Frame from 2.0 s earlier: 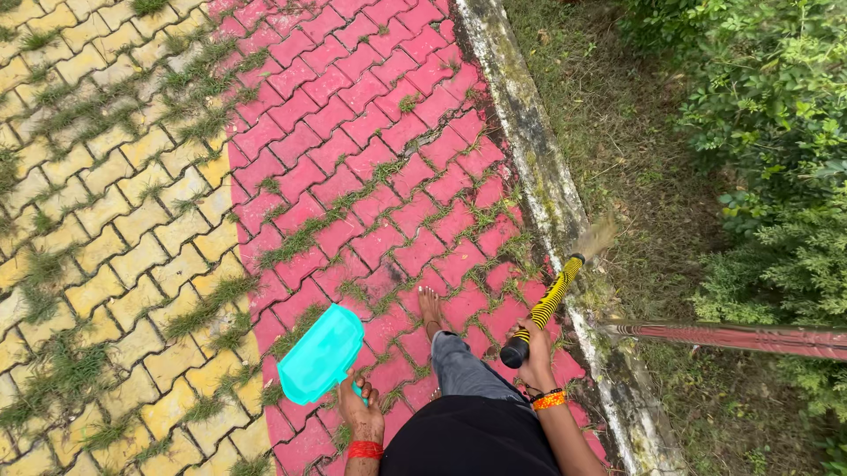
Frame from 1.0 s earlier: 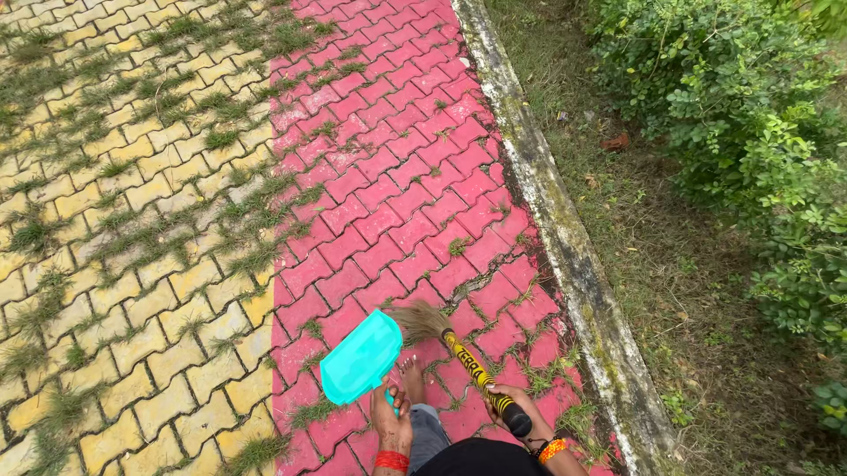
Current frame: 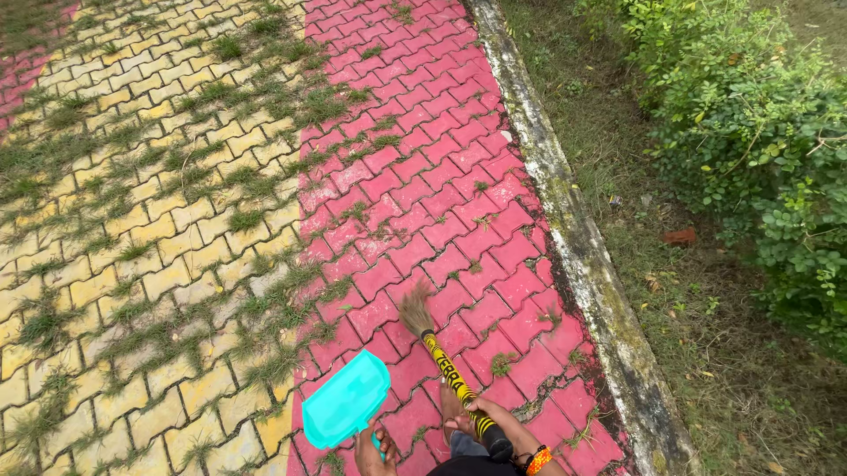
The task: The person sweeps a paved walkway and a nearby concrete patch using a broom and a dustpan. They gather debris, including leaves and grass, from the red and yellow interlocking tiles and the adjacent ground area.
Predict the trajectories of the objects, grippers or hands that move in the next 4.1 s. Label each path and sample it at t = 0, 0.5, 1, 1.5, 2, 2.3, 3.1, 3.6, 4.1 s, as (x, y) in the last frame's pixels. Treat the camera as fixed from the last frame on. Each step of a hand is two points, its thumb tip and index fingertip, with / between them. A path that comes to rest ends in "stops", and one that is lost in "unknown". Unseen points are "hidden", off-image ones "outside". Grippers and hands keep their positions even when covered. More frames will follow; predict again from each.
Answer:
turquoise plastic dustpan: (347, 401) (401, 283) (405, 201) (381, 159) (382, 108) (402, 72) (367, 17) (355, 11) outside
grass broom with yellow-black striped handle: (446, 368) (523, 289) (496, 199) (456, 154) (510, 83) (463, 65) (470, 6) outside outside
left hand: (368, 417)/(371, 411) (416, 310)/(419, 308) (419, 221)/(422, 223) (396, 173)/(396, 175) (398, 119)/(398, 122) (414, 85)/(413, 89) (379, 24)/(380, 29) (366, 13)/(367, 19) outside
right hand: (472, 398)/(462, 407) (527, 307)/(524, 311) (493, 224)/(493, 230) (475, 163)/(466, 171) (493, 91)/(493, 96) (466, 80)/(465, 86) (452, 15)/(452, 20) (411, 5)/(412, 9) outside

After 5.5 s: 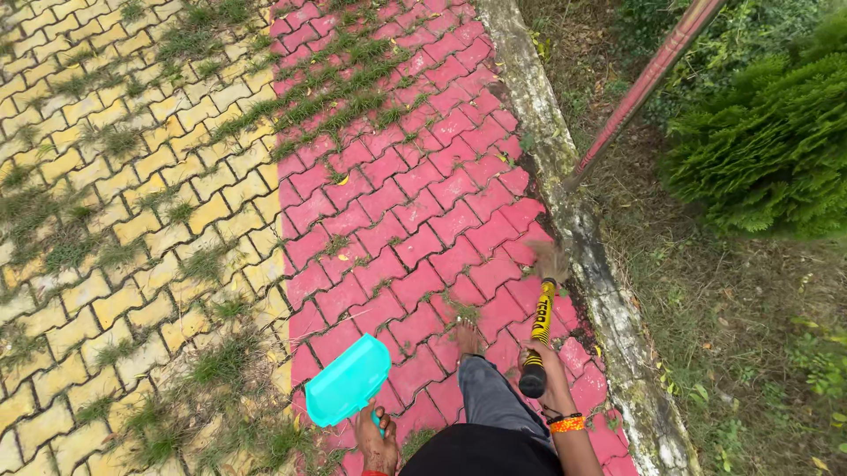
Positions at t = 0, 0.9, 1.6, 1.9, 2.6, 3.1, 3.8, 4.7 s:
turquoise plastic dustpan: (348, 381) (411, 153) (399, 58) (405, 3) outside outside outside outside
grass broom with yellow-black striped handle: (543, 317) (478, 158) (490, 41) (453, 4) outside outside outside outside
left hand: (369, 401)/(371, 403) (425, 165)/(427, 167) (416, 70)/(417, 72) (419, 12)/(419, 17) outside outside outside outside
right hand: (528, 346)/(527, 350) (500, 176)/(500, 183) (486, 64)/(485, 70) (468, 15)/(468, 22) outside outside outside outside

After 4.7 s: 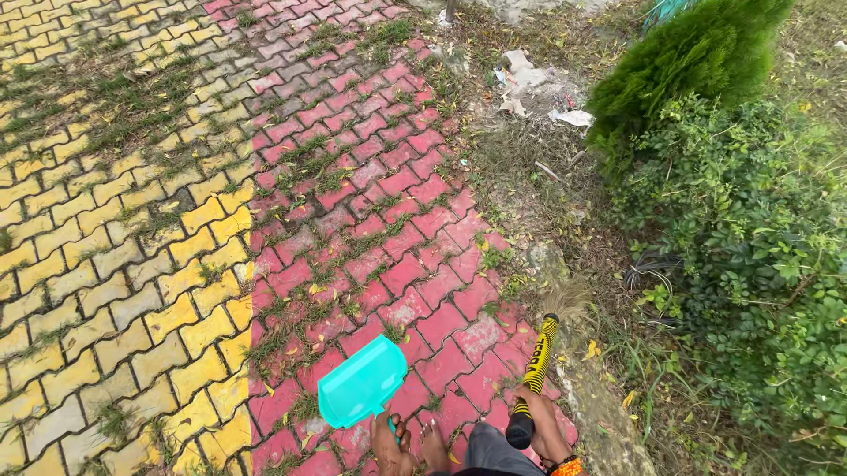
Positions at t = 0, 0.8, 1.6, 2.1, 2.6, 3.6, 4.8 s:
turquoise plastic dustpan: (361, 382) (342, 240) (353, 126) (339, 102) (349, 40) outside outside
grass broom with yellow-black striped handle: (541, 354) (400, 217) (409, 116) (412, 73) (449, 22) outside outside
left hand: (384, 408)/(386, 406) (362, 246)/(363, 246) (365, 135)/(370, 138) (352, 105)/(354, 107) (364, 47)/(365, 53) outside outside
right hand: (517, 392)/(517, 395) (426, 229)/(426, 237) (421, 138)/(422, 144) (430, 77)/(428, 85) (434, 35)/(435, 41) outside outside

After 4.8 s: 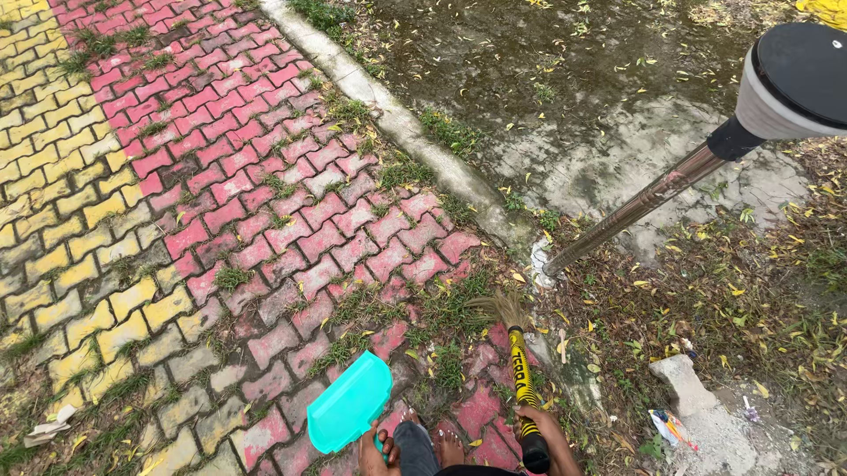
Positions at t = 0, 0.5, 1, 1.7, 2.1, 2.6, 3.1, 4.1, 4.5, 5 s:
turquoise plastic dustpan: (349, 403) (345, 266) (362, 204) (401, 113) (447, 98) (473, 46) (492, 39) (481, 38) (508, 42) (508, 46)
grass broom with yellow-black striped handle: (520, 366) (453, 285) (462, 229) (516, 149) (539, 141) (564, 101) (607, 118) (613, 104) (572, 97) (612, 156)
left hand: (370, 418)/(372, 411) (360, 285)/(363, 284) (368, 223)/(373, 225) (414, 124)/(416, 129) (450, 107)/(453, 113) (477, 56)/(478, 59) (493, 49)/(494, 53) (485, 47)/(484, 53) (506, 52)/(509, 57) (507, 58)/(509, 61)
right hand: (513, 401)/(510, 405) (448, 319)/(449, 323) (467, 264)/(465, 269) (499, 176)/(502, 176) (524, 163)/(528, 165) (546, 136)/(562, 137) (561, 129)/(576, 143) (564, 114)/(595, 120) (554, 127)/(571, 131) (561, 158)/(570, 174)

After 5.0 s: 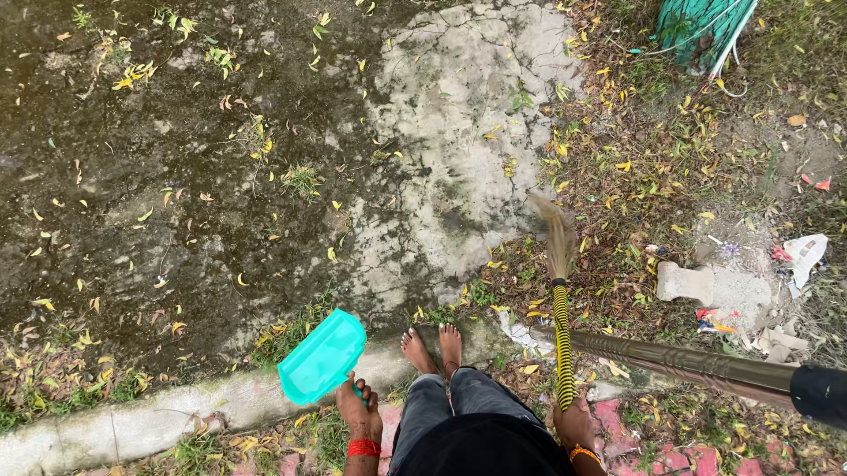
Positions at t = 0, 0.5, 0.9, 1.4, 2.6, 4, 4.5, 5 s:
turquoise plastic dustpan: (322, 357) (348, 333) (339, 324) (341, 340) (280, 280) (238, 317) (238, 309) (243, 316)
grass broom with yellow-black striped handle: (561, 315) (479, 302) (501, 300) (488, 266) (416, 226) (396, 203) (366, 248) (354, 229)
left hand: (347, 375)/(350, 369) (376, 355)/(377, 350) (374, 349)/(373, 344) (374, 353)/(373, 349) (312, 287)/(313, 290) (272, 318)/(273, 319) (273, 313)/(275, 313) (277, 320)/(277, 318)
right hand: (549, 395)/(574, 396) (554, 384)/(560, 366) (538, 365)/(553, 356) (521, 350)/(536, 344) (473, 305)/(488, 283) (429, 279)/(444, 269) (425, 282)/(429, 272) (420, 280)/(428, 266)

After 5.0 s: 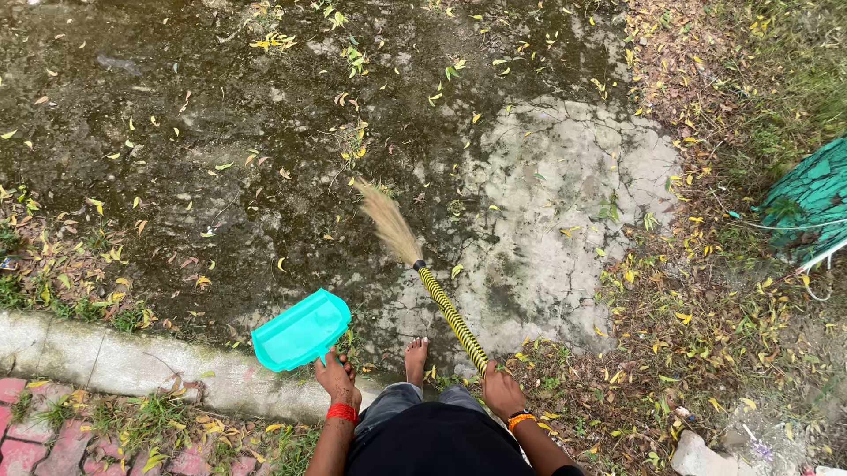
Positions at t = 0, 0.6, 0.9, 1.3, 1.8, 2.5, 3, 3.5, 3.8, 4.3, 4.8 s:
turquoise plastic dustpan: (302, 331) (332, 360) (366, 363) (364, 386) (390, 350) (386, 275) (425, 262) (461, 241) (508, 209) (500, 212) (530, 198)
grass broom with yellow-black striped handle: (435, 291) (560, 329) (479, 366) (557, 380) (540, 346) (611, 283) (550, 256) (694, 287) (644, 232) (634, 220) (721, 222)
left hand: (331, 349)/(331, 346) (360, 378)/(362, 376) (394, 386)/(393, 388) (390, 406)/(391, 403) (413, 375)/(413, 373) (409, 294)/(408, 296) (446, 287)/(445, 289) (481, 263)/(479, 263) (525, 238)/(524, 239) (522, 232)/(521, 234) (548, 222)/(548, 222)
right hand: (480, 372)/(492, 361) (537, 419)/(558, 421) (534, 456)/(543, 431) (565, 466)/(580, 463) (562, 440)/(579, 425) (580, 341)/(594, 350) (575, 337)/(587, 337) (641, 338)/(658, 352) (645, 313)/(661, 314) (655, 288)/(666, 286) (700, 298)/(713, 303)

